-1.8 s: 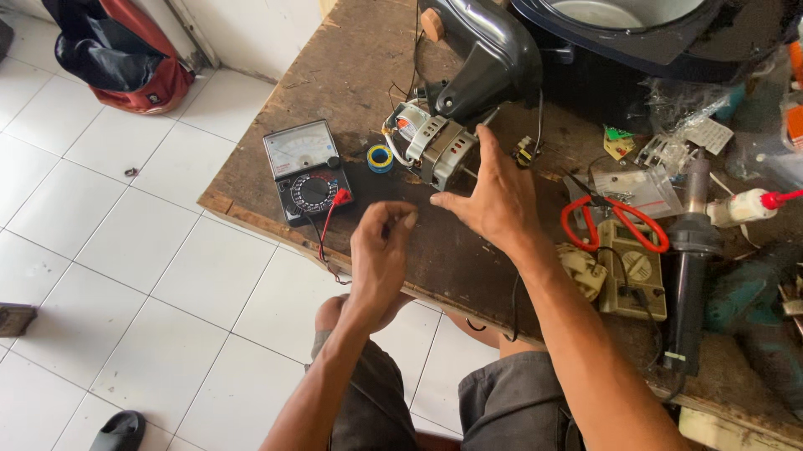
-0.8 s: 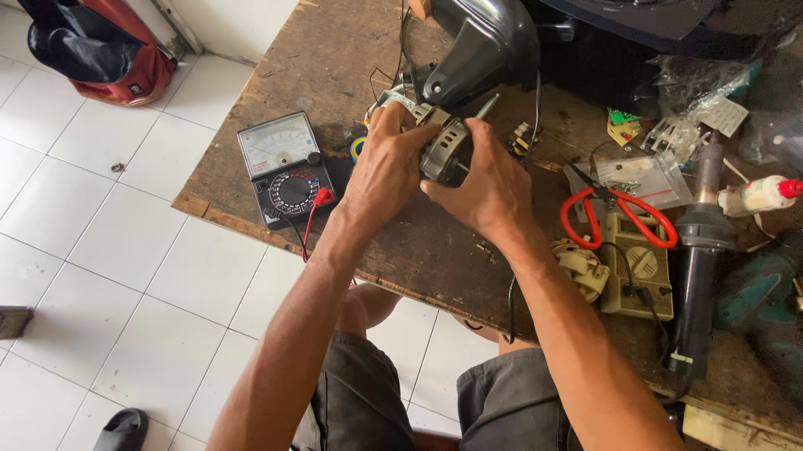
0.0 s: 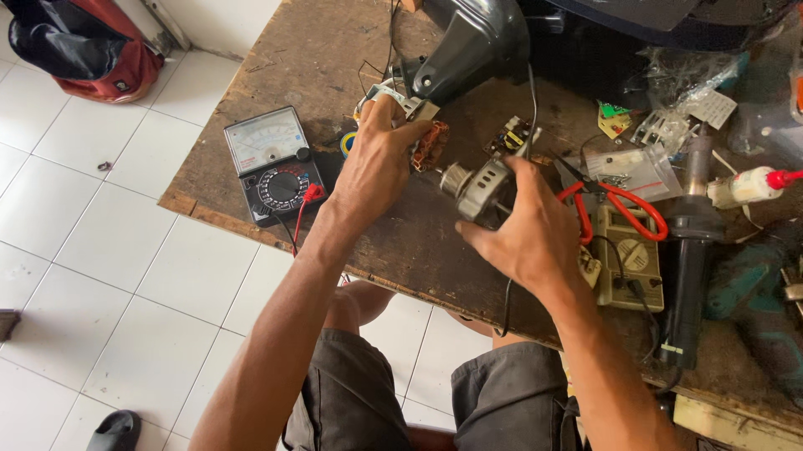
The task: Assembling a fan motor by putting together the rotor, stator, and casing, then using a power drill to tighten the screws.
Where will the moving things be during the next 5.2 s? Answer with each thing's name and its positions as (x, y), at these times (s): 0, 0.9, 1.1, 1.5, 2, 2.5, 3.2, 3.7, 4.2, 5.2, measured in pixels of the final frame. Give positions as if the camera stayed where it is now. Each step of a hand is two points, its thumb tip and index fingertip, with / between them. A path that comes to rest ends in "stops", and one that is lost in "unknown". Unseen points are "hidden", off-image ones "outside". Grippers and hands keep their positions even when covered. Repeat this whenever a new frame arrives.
silver motor end casing with side rod: (487, 192) (457, 254) (446, 259) (455, 260) (460, 245) (458, 272) stops
rotor with long steel shaft: (457, 180) (426, 234) (415, 236) (362, 224) (358, 235) (403, 250) (396, 243) (395, 246) (390, 249) (386, 256)
left hand: (406, 132)/(431, 129) (423, 253)/(423, 248) (426, 253)/(424, 249) (350, 222)/(349, 223) (324, 241)/(332, 234) (397, 254)/(403, 244) (370, 244)/(371, 221) (378, 248)/(370, 222) (377, 252)/(366, 225) (368, 252)/(349, 218)
right hand: (459, 222)/(510, 163) (425, 293)/(472, 220) (418, 295)/(462, 218) (438, 294)/(473, 216) (457, 271)/(473, 200) (404, 267)/(409, 269) (513, 263)/(517, 257) (483, 282)/(480, 268) (459, 289)/(468, 268) (460, 295)/(467, 274)

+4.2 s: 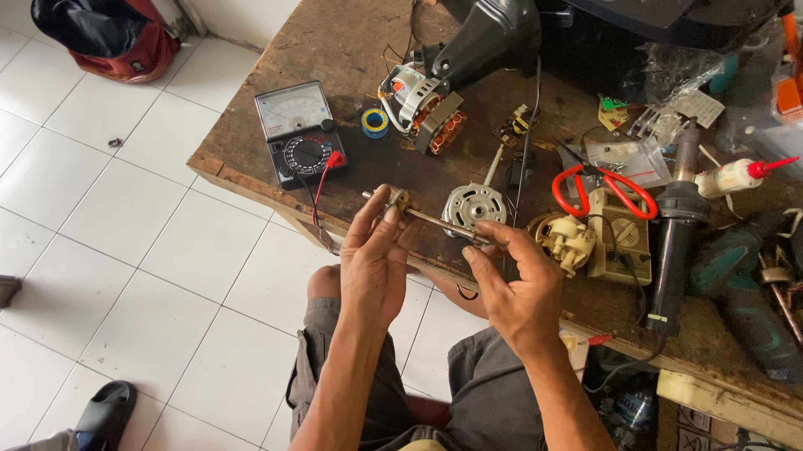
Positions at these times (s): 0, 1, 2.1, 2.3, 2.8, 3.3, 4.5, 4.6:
rotor with long steel shaft: (409, 208) (406, 212) (410, 214) (410, 215) (431, 230) (462, 275) (477, 280) (487, 264)
left hand: (394, 214)/(386, 190) (389, 210)/(370, 182) (396, 210)/(373, 184) (394, 210)/(373, 186) (420, 248)/(399, 212) (464, 287)/(477, 271) (486, 300)/(487, 265) (488, 301)/(483, 258)
right hand: (470, 245)/(479, 227) (472, 248)/(479, 228) (481, 248)/(489, 242) (481, 249)/(488, 245) (523, 234)/(522, 221) (518, 223)/(500, 214) (534, 225)/(515, 216) (525, 223)/(512, 215)

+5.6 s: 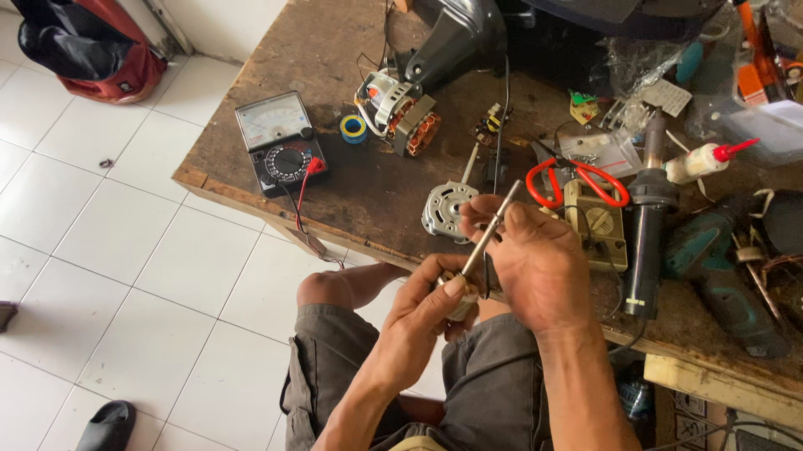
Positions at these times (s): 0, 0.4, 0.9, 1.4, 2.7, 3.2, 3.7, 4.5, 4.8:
rotor with long steel shaft: (463, 281) (462, 260) (467, 284) (455, 264) (456, 271) (455, 257) (438, 260) (501, 184) (476, 159)
left hand: (459, 280)/(475, 276) (470, 284)/(465, 252) (456, 273)/(475, 276) (465, 278)/(445, 246) (437, 256)/(453, 232) (444, 262)/(430, 211) (445, 272)/(431, 212) (399, 155)/(364, 112) (396, 173)/(358, 138)
right hand: (511, 215)/(495, 213) (493, 218)/(474, 216) (501, 220)/(483, 224) (478, 223)/(460, 223) (471, 256)/(458, 248) (469, 254)/(463, 238) (481, 267)/(480, 230) (536, 209)/(535, 203) (508, 176)/(508, 177)

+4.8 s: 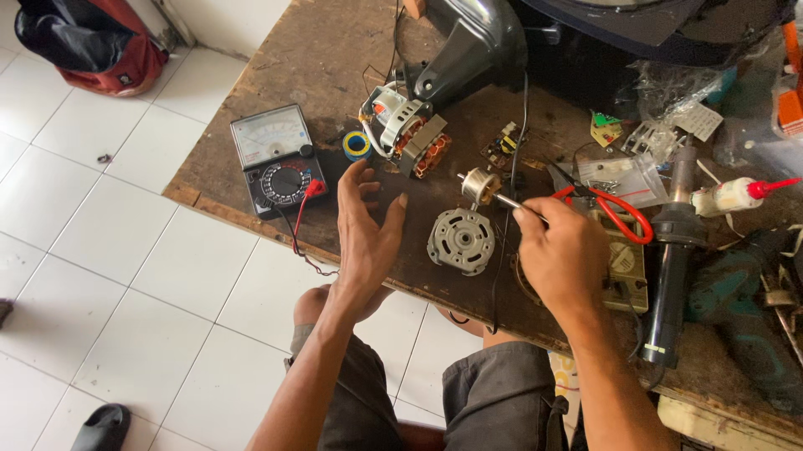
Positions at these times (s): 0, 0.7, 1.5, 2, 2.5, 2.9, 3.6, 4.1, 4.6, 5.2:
copper-wound stator with rear housing: (406, 132) (407, 131) (427, 149) (425, 161) (428, 157) (417, 155) (400, 179) (402, 179) (406, 178) (413, 178)
rotor with long steel shaft: (489, 190) (465, 183) (465, 183) (465, 183) (465, 183) (465, 183) (465, 183) (473, 189) (434, 200) (414, 184)
left hand: (402, 201)/(362, 162) (382, 143)/(359, 122) (387, 139)/(400, 142) (381, 158)/(403, 156) (385, 152)/(408, 156) (372, 145)/(400, 154) (379, 177)/(378, 160) (381, 175)/(384, 167) (388, 178)/(389, 166) (398, 178)/(392, 170)
right hand: (524, 210)/(523, 209) (462, 189)/(488, 135) (409, 175)/(442, 107) (404, 187)/(436, 116) (398, 181)/(446, 120) (379, 183)/(434, 123) (490, 223)/(501, 205) (504, 205)/(509, 209) (483, 217)/(493, 224) (468, 197)/(465, 209)

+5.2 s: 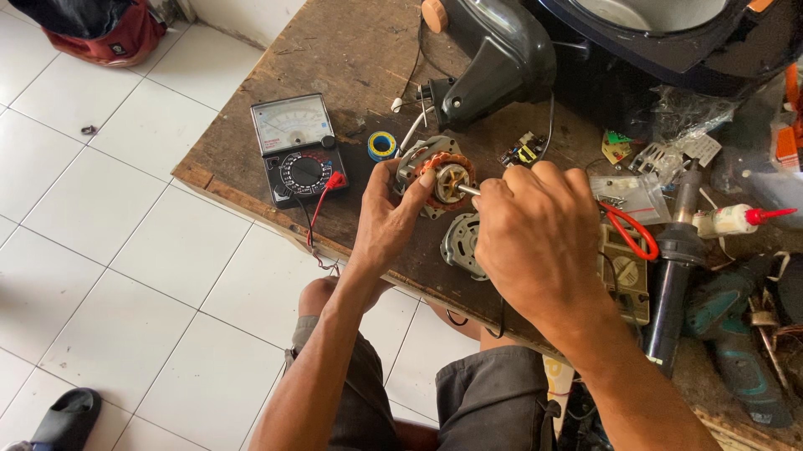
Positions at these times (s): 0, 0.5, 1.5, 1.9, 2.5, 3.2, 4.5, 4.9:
copper-wound stator with rear housing: (437, 178) (435, 175) (435, 168) (432, 164) (438, 171) (421, 161) (416, 173) (427, 188)
silver motor end casing with side rod: (467, 244) (467, 244) (467, 244) (473, 242) (557, 194) (478, 191) (430, 197) (436, 219)
rotor with long steel shaft: (454, 184) (446, 178) (446, 172) (448, 170) (448, 170) hidden (443, 235) (449, 264)
left hand: (428, 176)/(418, 169) (431, 174)/(420, 166) (421, 163)/(421, 155) (411, 153)/(411, 154) (424, 165)/(421, 158) (424, 163)/(425, 153) (433, 201)/(409, 163) (448, 240)/(415, 176)
right hand: (502, 201)/(499, 213) (487, 195)/(485, 210) (468, 176)/(494, 186) (471, 284)/(482, 213) (514, 244)/(600, 156) (432, 237)/(508, 145) (467, 226)/(498, 192) (435, 248)/(452, 182)

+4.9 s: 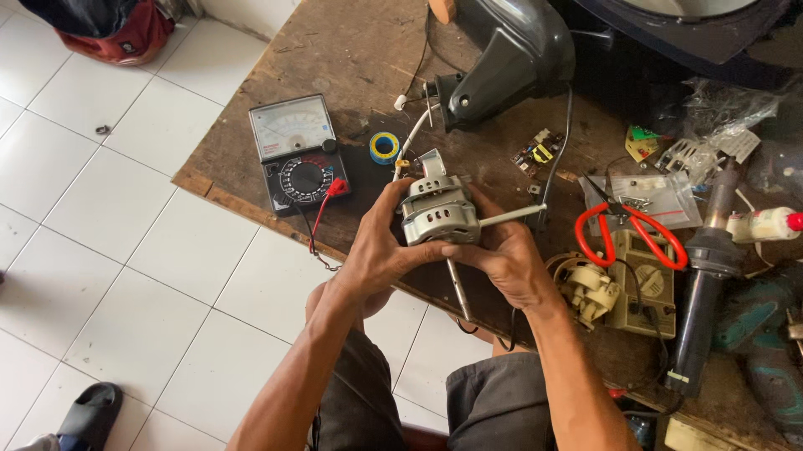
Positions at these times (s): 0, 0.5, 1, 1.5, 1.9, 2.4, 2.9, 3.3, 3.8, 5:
silver motor end casing with side rod: (442, 224) (448, 222) (442, 232) (459, 225) (457, 227) (461, 225) stops
rotor with long steel shaft: (454, 276) (462, 271) (467, 281) (475, 274) (473, 274) (483, 276) (482, 272) (481, 272) (481, 270) (488, 281)
left hand: (454, 248)/(420, 177) (463, 251)/(424, 179) (463, 259)/(434, 187) (474, 250)/(432, 182) (471, 250)/(433, 180) (466, 250)/(432, 184) (463, 250)/(429, 184) (462, 248)/(428, 184) (464, 246)/(429, 184) (469, 251)/(432, 181)
right hand: (441, 254)/(460, 183) (490, 258)/(493, 238) (470, 177)/(447, 180) (485, 266)/(500, 276) (473, 287)/(474, 303) (484, 280)/(486, 283) (496, 285)/(478, 311) (487, 283)/(490, 293) (499, 289)/(480, 314) (484, 288)/(490, 293)

